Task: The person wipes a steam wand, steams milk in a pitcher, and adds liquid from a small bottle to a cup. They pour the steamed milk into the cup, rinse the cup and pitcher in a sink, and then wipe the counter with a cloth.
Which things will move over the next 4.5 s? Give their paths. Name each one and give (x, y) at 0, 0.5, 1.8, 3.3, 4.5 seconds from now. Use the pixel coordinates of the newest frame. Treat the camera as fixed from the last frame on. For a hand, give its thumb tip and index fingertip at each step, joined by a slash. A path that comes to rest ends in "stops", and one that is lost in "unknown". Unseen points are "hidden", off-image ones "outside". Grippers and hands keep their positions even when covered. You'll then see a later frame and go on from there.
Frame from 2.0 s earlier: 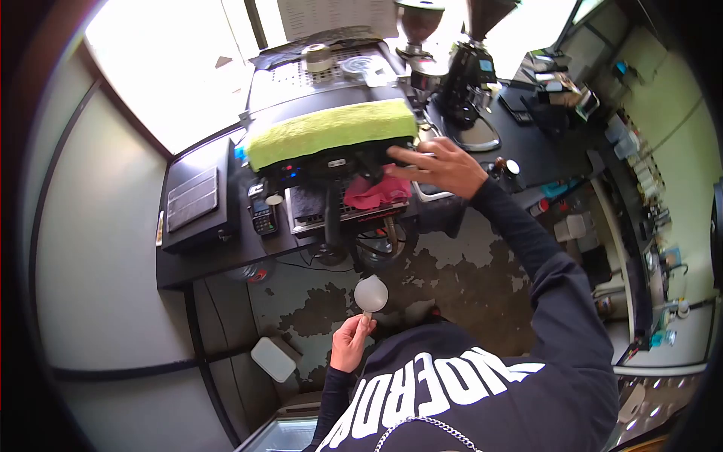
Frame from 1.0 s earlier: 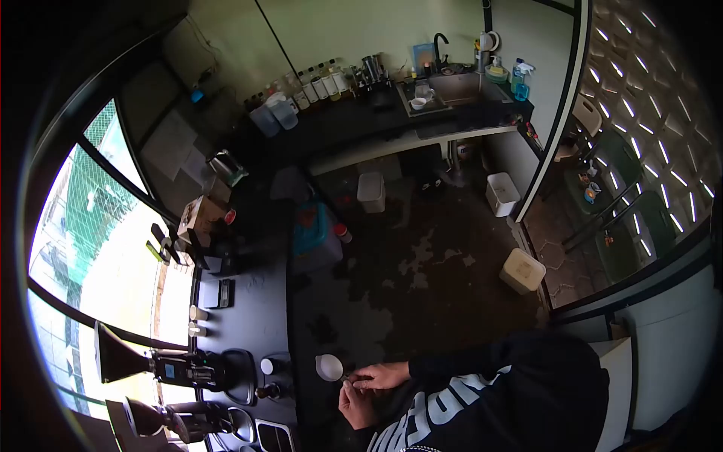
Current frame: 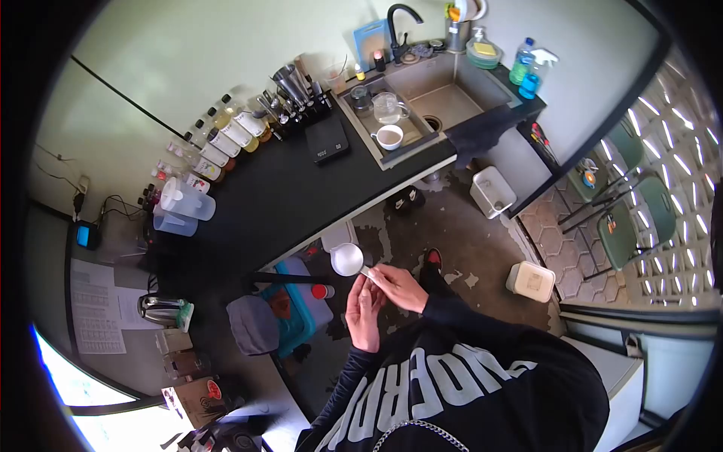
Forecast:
steel milk pitcher: (347, 260) (315, 179) (297, 172) stops
small bottle with yellow label: (359, 73) (359, 73) (366, 72) (394, 118) (390, 129)
small white bottle cap: (357, 67) (357, 67) (366, 71) (382, 118) hidden
left hand: (364, 292)/(362, 276) (319, 213)/(316, 211) (378, 120)/(369, 117) (388, 127)/(384, 123) (349, 142)/(352, 153)
right hand: (372, 272)/(373, 282) (333, 175)/(342, 187) (364, 77)/(365, 72) (406, 132)/(395, 119) (394, 134)/(392, 125)

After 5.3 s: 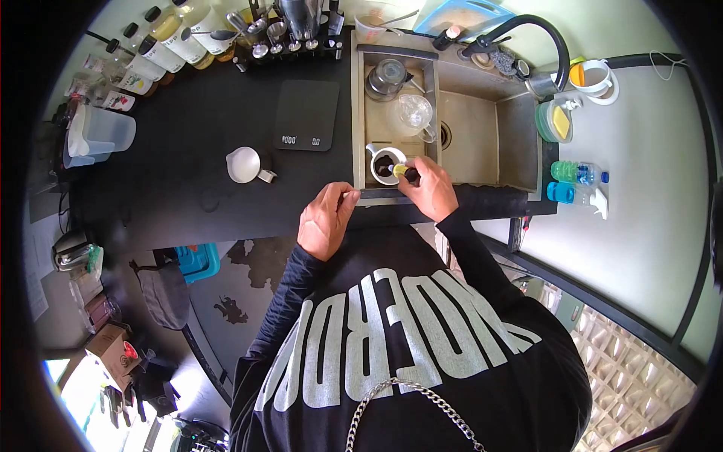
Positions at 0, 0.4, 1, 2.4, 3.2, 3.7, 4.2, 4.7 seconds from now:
white cup with handle: (387, 165) (387, 165) (387, 165) (387, 165) (393, 165) (377, 165) (372, 199) (253, 259)
small bottle with yellow label: (407, 173) (415, 181) (429, 195) (504, 208) (457, 89) (408, 32) stops
small white bottle cap: hidden (374, 183) (431, 189) (516, 213) (460, 83) (405, 26) stops
left hand: (355, 195)/(348, 192) (373, 190)/(369, 175) (431, 197)/(424, 185) (506, 214)/(519, 186) (433, 176)/(392, 148) (406, 175)/(372, 155) (406, 211)/(359, 185) (275, 259)/(224, 261)
right hand: (404, 176)/(410, 164) (421, 190)/(415, 176) (435, 202)/(428, 184) (514, 186)/(487, 196) (461, 100)/(451, 85) (397, 34)/(406, 27) (398, 113)/(393, 108) (260, 184)/(264, 183)

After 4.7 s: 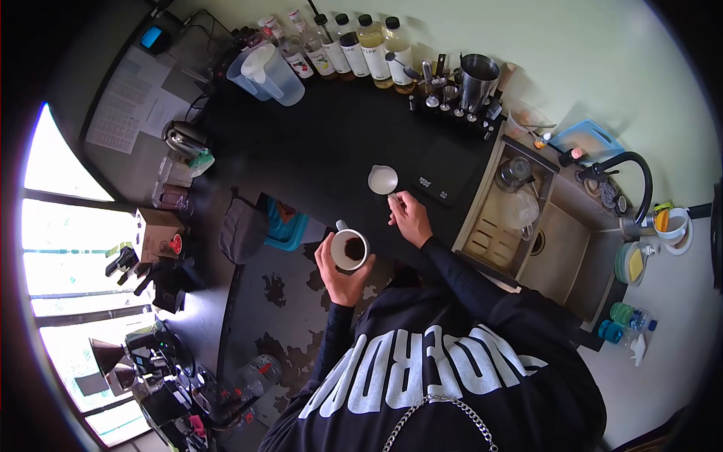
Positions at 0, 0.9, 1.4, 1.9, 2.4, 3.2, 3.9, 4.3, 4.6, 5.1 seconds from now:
steel milk pitcher: (383, 181) (392, 204) (400, 214) (410, 220) (412, 220) (416, 221) (417, 222) (414, 220) (405, 214) (403, 218)
white cup with handle: (349, 250) (332, 207) (339, 187) (340, 186) (340, 186) (340, 186) (340, 186) (340, 186) (340, 186) (334, 182)
left hand: (370, 258)/(331, 234) (349, 217)/(317, 190) (356, 196)/(328, 172) (428, 235)/(430, 190) (435, 241)/(438, 191) (433, 246)/(437, 187) (432, 249)/(438, 188) (428, 249)/(433, 188) (407, 245)/(404, 181) (356, 190)/(327, 172)
right hand: (388, 200)/(391, 202) (409, 216)/(413, 221) (417, 223)/(420, 231) (418, 222)/(420, 225) (419, 220)/(420, 221) (425, 221)/(426, 229) (425, 223)/(426, 228) (423, 219)/(425, 225) (420, 223)/(425, 219) (410, 231)/(418, 221)

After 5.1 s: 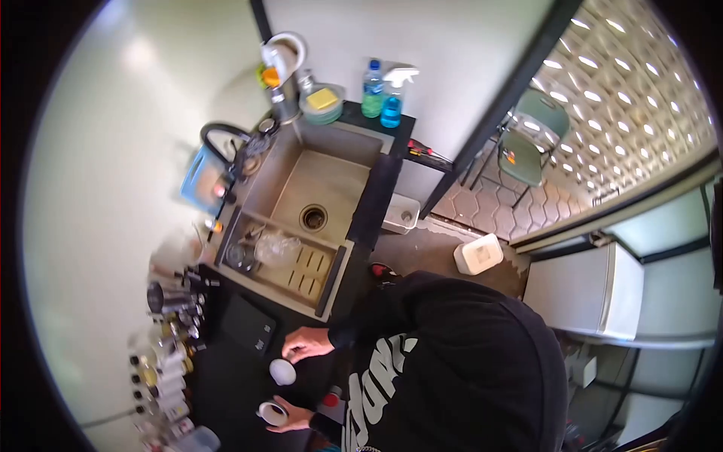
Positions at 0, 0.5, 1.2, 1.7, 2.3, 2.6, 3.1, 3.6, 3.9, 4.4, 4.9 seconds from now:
steel milk pitcher: (284, 371) (284, 315) (349, 175) (317, 139) (307, 306) (287, 332) (279, 363) (270, 363) (269, 359) (276, 318) (282, 314)
white cup with handle: (273, 414) (246, 391) (316, 321) (341, 305) (307, 339) (298, 359) (287, 379) (285, 378) (279, 378) (281, 380) (285, 382)
left hand: (277, 397)/(264, 419) (254, 378)/(236, 392) (342, 307)/(292, 318) (372, 287)/(312, 308) (345, 336)/(279, 340) (334, 361)/(272, 356) (321, 381)/(263, 377) (316, 381)/(261, 374) (309, 382)/(259, 374) (308, 380)/(260, 383) (311, 381)/(263, 384)
right hand: (294, 365)/(286, 357) (298, 307)/(291, 298) (364, 165)/(358, 160) (339, 112)/(328, 105) (317, 281)/(297, 272) (293, 311)/(274, 308) (280, 349)/(264, 346) (271, 349)/(254, 348) (270, 345)/(254, 340) (281, 302)/(272, 292) (290, 299)/(280, 288)

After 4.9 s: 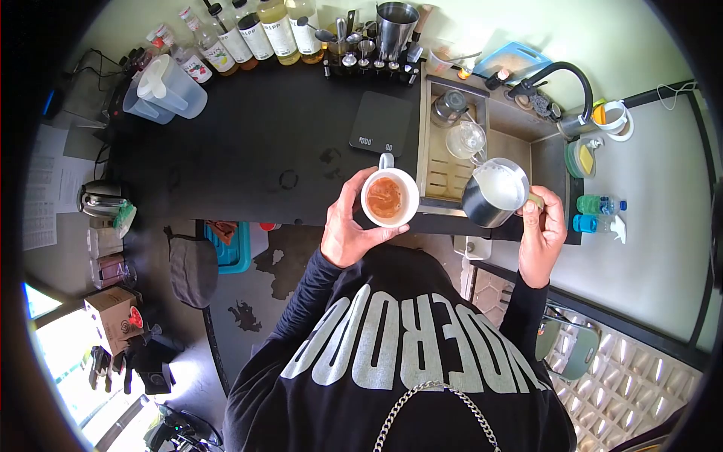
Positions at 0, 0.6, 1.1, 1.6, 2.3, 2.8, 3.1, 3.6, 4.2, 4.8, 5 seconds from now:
steel milk pitcher: (497, 191) (503, 187) (503, 184) (495, 175) (479, 179) (460, 184) (469, 181) (471, 184) (487, 181) (498, 178) (491, 185)
white cup with handle: (390, 198) (390, 194) (352, 184) (360, 185) (405, 188) (403, 193) (404, 193) (402, 192) (405, 190) stops
left hand: (405, 231)/(373, 169) (407, 229)/(372, 167) (369, 205)/(335, 167) (379, 210)/(346, 166) (419, 230)/(396, 157) stops
right hand: (528, 204)/(530, 189) (534, 200)/(537, 186) (535, 193)/(534, 181) (527, 185)/(527, 171) (511, 185)/(519, 167) (489, 189)/(494, 171) (501, 186)/(504, 167) (504, 190)/(508, 170) (520, 188)/(526, 167) (530, 186)/(537, 165) (524, 192)/(530, 171)

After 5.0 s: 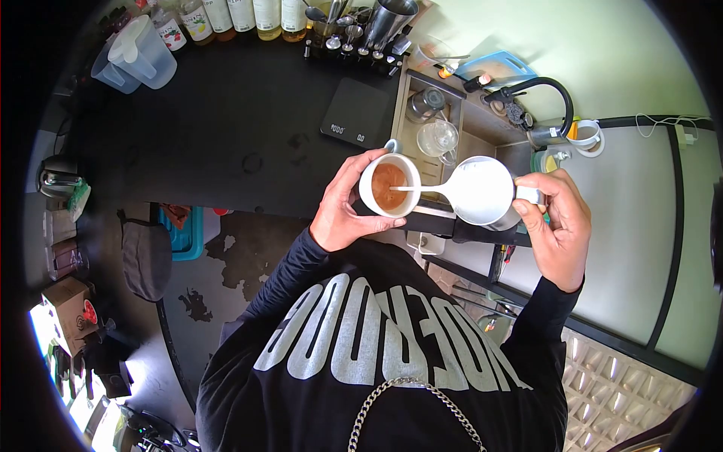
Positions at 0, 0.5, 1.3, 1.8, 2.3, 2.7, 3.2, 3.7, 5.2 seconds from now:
steel milk pitcher: (482, 192) (477, 194) (513, 181) (477, 199) (465, 203) (457, 201) (451, 201) (450, 199) (481, 191)
white cup with handle: (390, 185) (392, 187) (400, 195) (402, 196) (399, 197) (396, 197) (394, 199) (395, 198) (398, 190)
left hand: (400, 227)/(383, 153) (403, 230)/(385, 154) (408, 242)/(395, 159) (409, 247)/(396, 156) unknown
right hand: (514, 202)/(523, 184) (510, 204)/(518, 185) (551, 196)/(553, 174) (510, 212)/(517, 191) (498, 215)/(505, 196) (489, 214)/(496, 194) (483, 212)/(490, 193) (483, 211)/(489, 189) (521, 204)/(525, 182)

